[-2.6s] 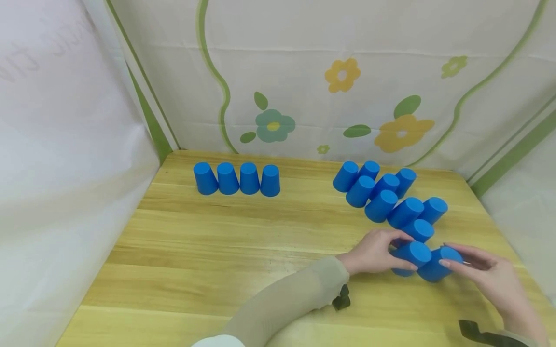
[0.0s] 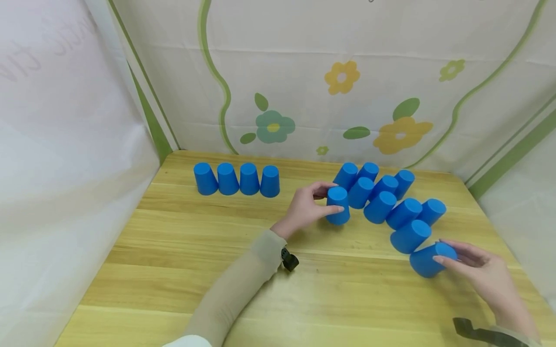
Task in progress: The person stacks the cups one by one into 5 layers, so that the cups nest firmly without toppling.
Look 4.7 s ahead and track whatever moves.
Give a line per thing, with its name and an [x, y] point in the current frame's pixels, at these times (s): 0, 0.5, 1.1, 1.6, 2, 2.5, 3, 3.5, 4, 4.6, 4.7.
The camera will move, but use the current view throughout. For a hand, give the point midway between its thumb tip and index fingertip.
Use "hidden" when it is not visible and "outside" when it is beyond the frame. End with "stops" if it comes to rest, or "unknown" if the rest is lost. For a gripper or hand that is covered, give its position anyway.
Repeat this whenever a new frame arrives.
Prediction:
blue plastic cup: [338, 205] [320, 186] [300, 163] [294, 170] [292, 177] stops
left hand: [341, 198] [321, 180] [299, 157] [295, 164] [294, 170] [294, 174] [296, 169] [327, 170] [377, 210] [415, 233] [419, 234]

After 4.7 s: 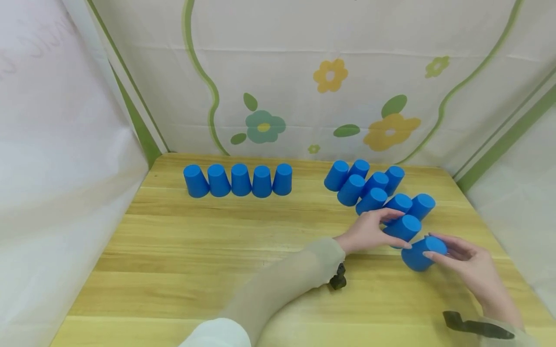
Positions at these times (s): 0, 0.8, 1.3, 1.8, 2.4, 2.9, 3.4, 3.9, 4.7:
blue plastic cup: [423, 254] [423, 253] [424, 254] [423, 254] [423, 254] [423, 255] [416, 250] [370, 228] [287, 176]
blue plastic cup: [402, 230] [401, 234] [396, 227] [371, 206] [310, 186] [242, 162] [202, 158] stops
left hand: [410, 229] [411, 230] [405, 222] [377, 203] [314, 180] [239, 155] [196, 149] stops
right hand: [435, 244] [434, 244] [435, 244] [435, 244] [435, 245] [435, 245] [428, 240] [378, 217] [289, 166]

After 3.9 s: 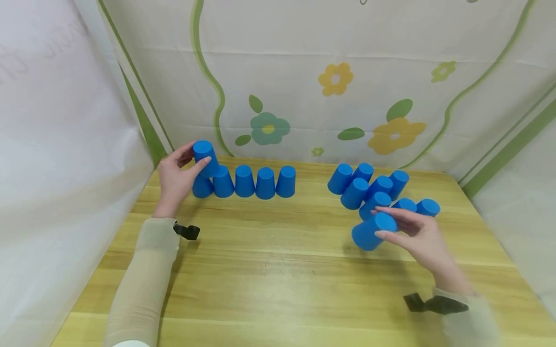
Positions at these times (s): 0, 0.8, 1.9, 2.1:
blue plastic cup: [374, 231] [291, 178] [278, 161] [278, 162]
right hand: [381, 221] [293, 168] [282, 151] [288, 155]

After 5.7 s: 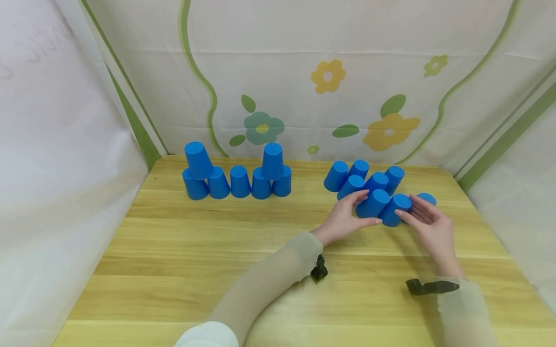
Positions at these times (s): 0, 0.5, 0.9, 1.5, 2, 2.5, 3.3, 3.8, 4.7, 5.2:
blue plastic cup: [373, 205] [369, 209] [367, 214] [363, 214] [356, 211] [345, 205] [295, 191] [247, 157] [220, 150] [222, 157]
blue plastic cup: [395, 210] [390, 213] [388, 214] stops
left hand: [377, 205] [376, 205] [376, 208] [371, 206] [364, 204] [351, 198] [294, 187] [240, 151] [214, 138] [215, 144]
right hand: [410, 204] [401, 205] [399, 206] stops

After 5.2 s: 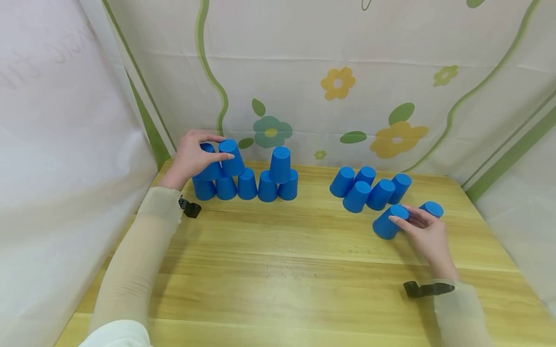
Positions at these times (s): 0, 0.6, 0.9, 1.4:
blue plastic cup: [390, 222] [368, 193] [340, 188] [305, 176]
right hand: [402, 213] [379, 181] [355, 175] [318, 165]

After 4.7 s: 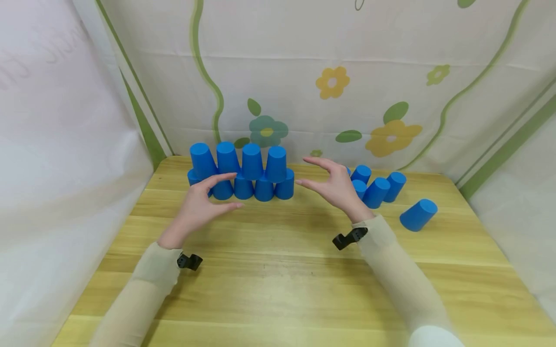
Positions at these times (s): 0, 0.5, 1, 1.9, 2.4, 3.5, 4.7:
blue plastic cup: [358, 190] [358, 190] [358, 190] [358, 190] [358, 190] [357, 197] [355, 204]
left hand: [236, 190] [254, 200] [279, 212] [340, 197] [363, 165] [363, 190] [361, 198]
right hand: [300, 168] [326, 189] [352, 203] [418, 194] [435, 200] [432, 206] [433, 207]

